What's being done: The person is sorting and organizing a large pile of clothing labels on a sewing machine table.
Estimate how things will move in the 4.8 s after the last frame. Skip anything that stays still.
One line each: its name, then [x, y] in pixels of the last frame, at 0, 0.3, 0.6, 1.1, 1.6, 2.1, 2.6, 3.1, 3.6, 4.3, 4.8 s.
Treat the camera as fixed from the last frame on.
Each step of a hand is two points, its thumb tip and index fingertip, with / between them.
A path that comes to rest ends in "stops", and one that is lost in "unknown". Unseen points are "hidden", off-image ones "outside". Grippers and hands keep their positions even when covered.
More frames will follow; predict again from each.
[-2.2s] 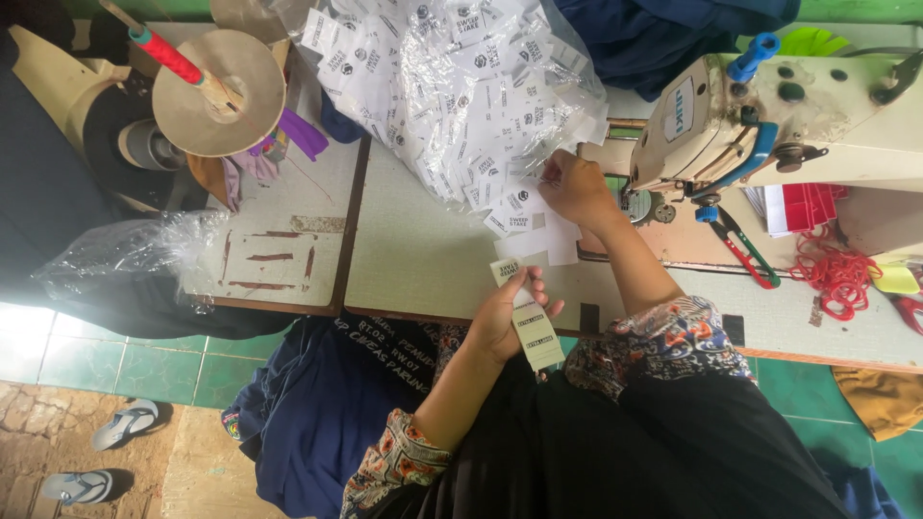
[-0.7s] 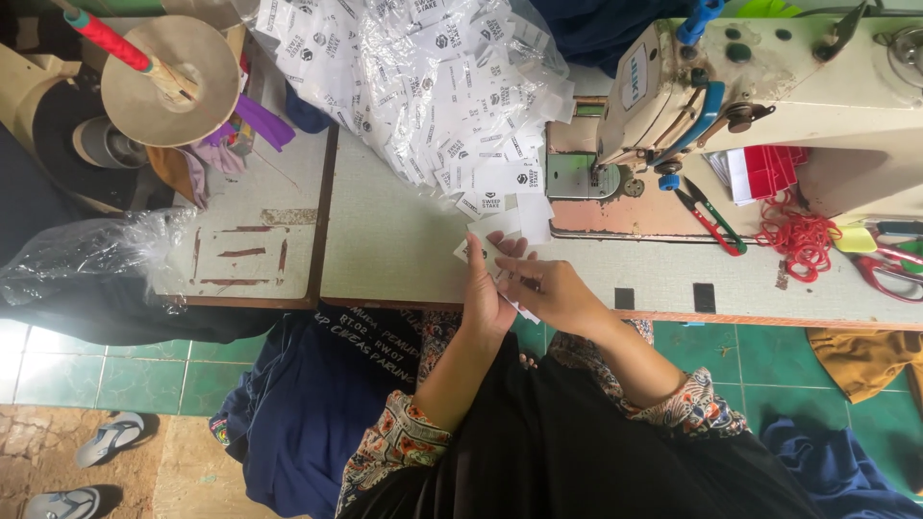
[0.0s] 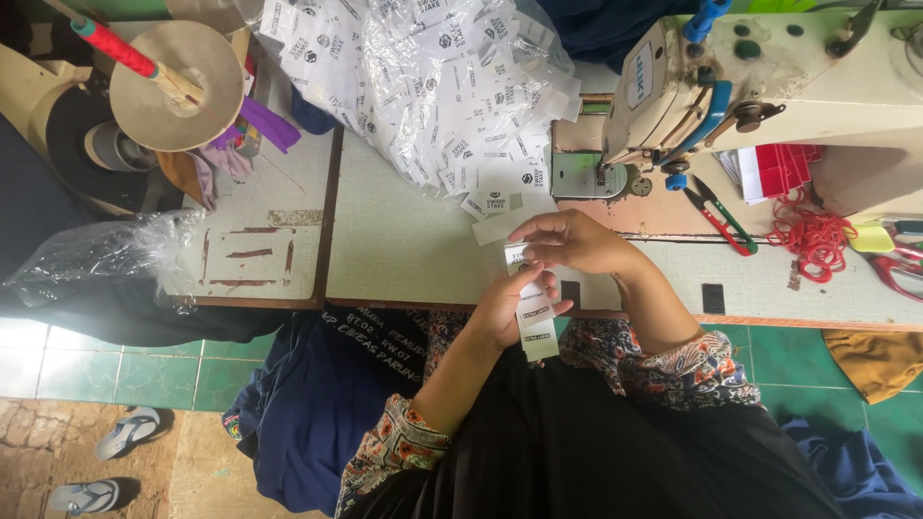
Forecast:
stack of white clothing labels: [532, 306] [521, 296] [511, 290] [515, 287] [512, 289] [518, 294] [520, 288] [518, 286] [521, 283] [480, 260] [477, 260]
white printed clothing label: hidden [519, 176] [519, 176] [514, 176] [541, 243] [518, 280] [518, 278] hidden hidden hidden hidden
left hand: [540, 262]/[555, 265] [512, 241]/[539, 256] [490, 237]/[529, 254] [492, 235]/[533, 252] [486, 231]/[536, 251] [487, 226]/[541, 244] [522, 243]/[542, 264] [512, 237]/[544, 244] [515, 237]/[546, 244] [470, 218]/[489, 217] [470, 219]/[483, 216]
right hand: [527, 265]/[510, 254] [525, 218]/[510, 211] [538, 183]/[537, 164] [537, 183]/[539, 165] [549, 233]/[535, 225] [520, 249]/[512, 231] [516, 245]/[510, 229] [486, 181]/[514, 168] [487, 181]/[513, 167] [493, 200]/[478, 182] [497, 184]/[489, 180]

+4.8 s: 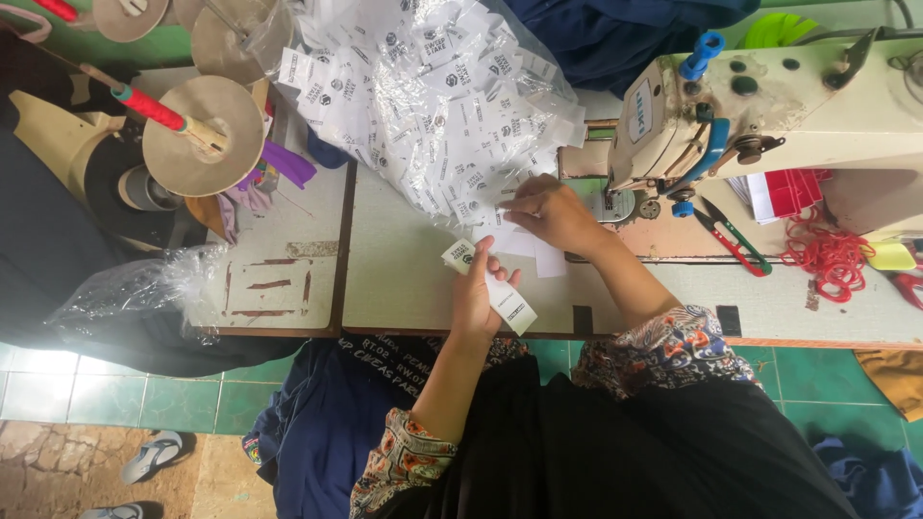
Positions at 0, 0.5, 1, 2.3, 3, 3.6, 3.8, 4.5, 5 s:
stack of white clothing labels: [490, 287] [514, 280] [516, 282] [532, 314] [513, 305] [530, 318] [527, 318] [530, 321] [517, 313]
white printed clothing label: [508, 215] [530, 243] [545, 261] [531, 304] hidden hidden hidden hidden hidden
white printed clothing label: hidden hidden hidden [521, 211] [516, 211] [528, 300] [526, 303] [529, 308] hidden
left hand: [482, 247]/[495, 243] [525, 240]/[525, 240] [527, 233]/[527, 240] [529, 261]/[550, 273] [506, 262]/[528, 262] [486, 249]/[550, 265] [523, 264]/[554, 286] [539, 278]/[556, 282] [520, 269]/[545, 277]
right hand: [508, 213]/[499, 210] [530, 255]/[520, 232] [542, 253]/[542, 255] [528, 261]/[516, 257] [544, 208]/[539, 201] [533, 272]/[504, 254] [531, 266]/[500, 248] [526, 266]/[513, 266] [512, 261]/[504, 261]

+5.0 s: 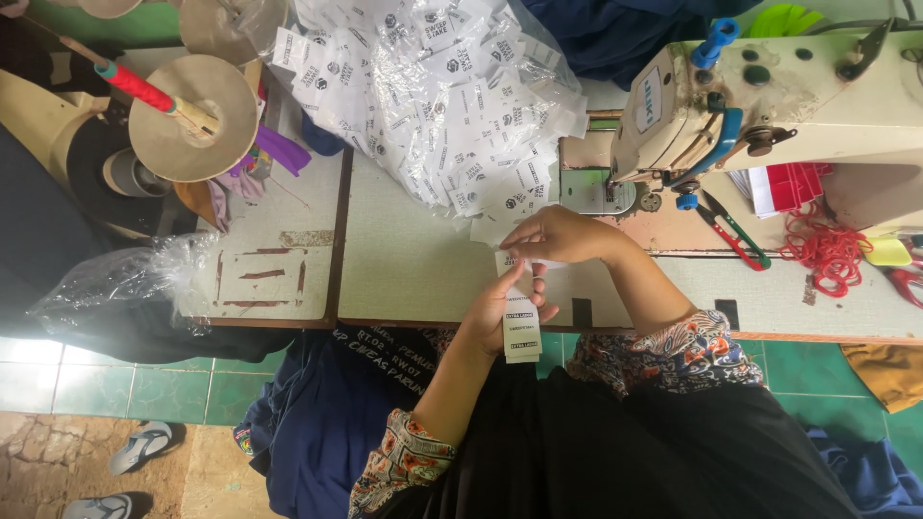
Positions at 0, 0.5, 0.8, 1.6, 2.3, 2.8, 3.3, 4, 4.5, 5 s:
white printed clothing label: hidden hidden hidden [486, 188] [517, 276] [518, 287] [532, 304] [533, 304] hidden hidden
left hand: [521, 262]/[546, 271] [510, 258]/[531, 264] [508, 256]/[528, 262] [508, 257]/[529, 263] [476, 235]/[533, 223] [479, 248]/[524, 235] [520, 255]/[540, 252] [543, 276]/[554, 279] [535, 273]/[553, 274] [522, 270]/[540, 268]
right hand: [514, 254]/[505, 254] [508, 183]/[514, 179] [506, 183]/[506, 177] [512, 182]/[513, 185] [536, 255]/[529, 248] [531, 284]/[516, 264] [538, 274]/[530, 255] [524, 261]/[509, 248] [534, 193]/[529, 188] [519, 205]/[521, 188]

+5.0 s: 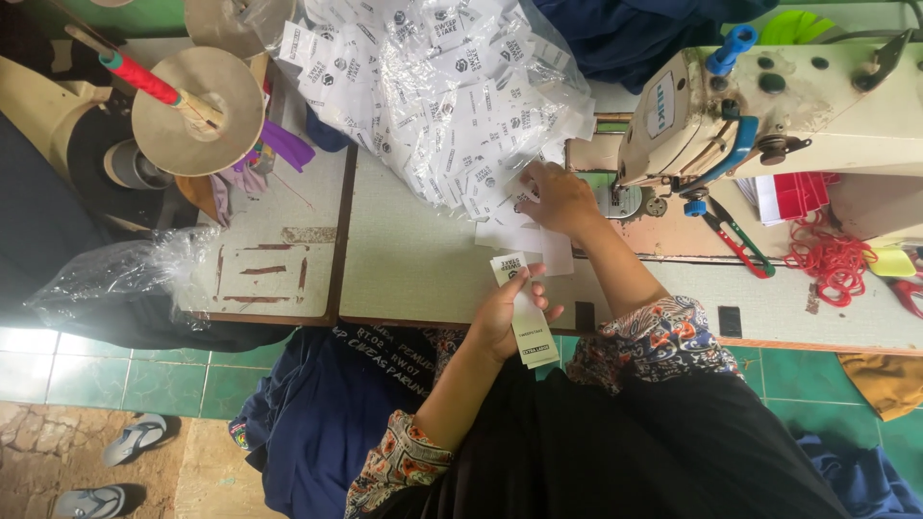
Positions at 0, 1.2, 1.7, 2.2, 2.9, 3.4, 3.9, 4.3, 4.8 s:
white printed clothing label: [516, 200] [541, 303] [542, 309] hidden hidden hidden hidden hidden hidden
white printed clothing label: hidden hidden hidden hidden hidden [551, 295] [538, 298] [536, 307] hidden
left hand: [525, 271]/[543, 269] [546, 272]/[566, 275] [549, 274]/[563, 280] [516, 267]/[530, 269] [503, 268]/[518, 270] [491, 239]/[556, 249] [532, 262]/[559, 283] [534, 267]/[555, 282] [532, 272]/[556, 275]
right hand: [524, 206]/[526, 188] [530, 249]/[521, 239] [535, 257]/[524, 260] [500, 193]/[518, 184] [503, 186]/[504, 180] [543, 266]/[529, 239] [537, 273]/[527, 246] [535, 275]/[519, 265] [549, 216]/[541, 201]

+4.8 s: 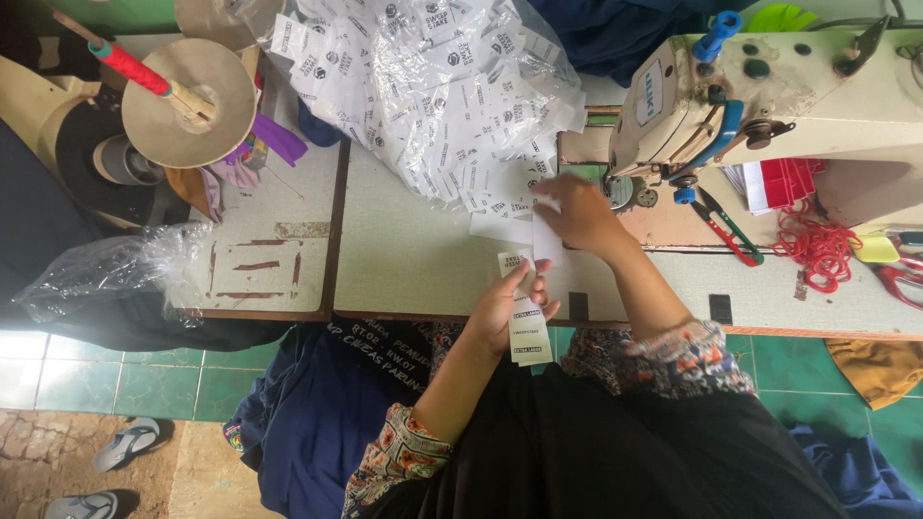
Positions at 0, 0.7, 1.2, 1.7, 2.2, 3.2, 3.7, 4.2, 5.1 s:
white printed clothing label: [516, 187] [529, 183] [531, 308] [536, 301] [529, 304] hidden hidden hidden hidden
white printed clothing label: hidden hidden hidden hidden hidden [509, 185] [520, 293] [535, 310] [528, 310]
left hand: [525, 263]/[549, 266] [511, 255]/[544, 262] [506, 246]/[566, 270] [548, 273]/[571, 274] [539, 271]/[559, 274] [518, 265]/[533, 271] [466, 236]/[531, 239] [521, 253]/[543, 256] [533, 272]/[549, 276]
right hand: [541, 206]/[533, 191] [548, 185]/[541, 175] [553, 261]/[514, 238] [533, 236]/[518, 232] [526, 238]/[519, 247] [513, 194]/[518, 182] [520, 268]/[509, 269] [528, 287]/[530, 263] [523, 220]/[514, 220]

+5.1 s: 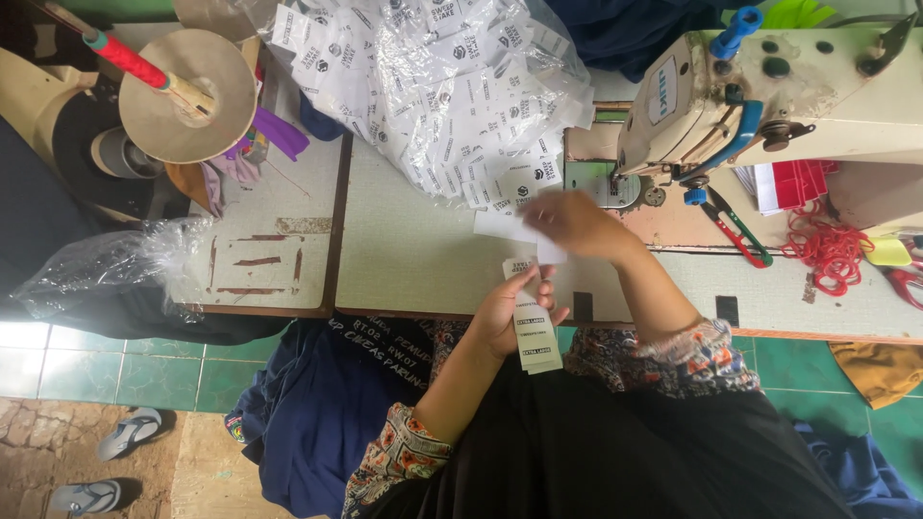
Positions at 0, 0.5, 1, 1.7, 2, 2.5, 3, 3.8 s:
stack of white clothing labels: [532, 316] [523, 312] [526, 311] [519, 283] [517, 278] [536, 301] [511, 300] [514, 298]
white printed clothing label: hidden hidden [547, 157] [515, 262] [512, 262] [534, 295] hidden hidden
white clothing label with blank back: [551, 251] [551, 251] [551, 251] [551, 251] [551, 251] [551, 251] [551, 251] [571, 202]
left hand: [536, 268]/[552, 271] [517, 261]/[532, 267] [520, 259]/[536, 267] [465, 245]/[524, 223] [469, 246]/[519, 230] [549, 258]/[557, 260] [510, 258]/[522, 259] [510, 249]/[525, 252]
right hand: [527, 214]/[518, 215] [517, 160]/[535, 143] [536, 157]/[536, 153] [542, 290]/[538, 261] [535, 296]/[533, 266] [555, 232]/[542, 219] [582, 236]/[571, 226] [575, 215]/[574, 206]

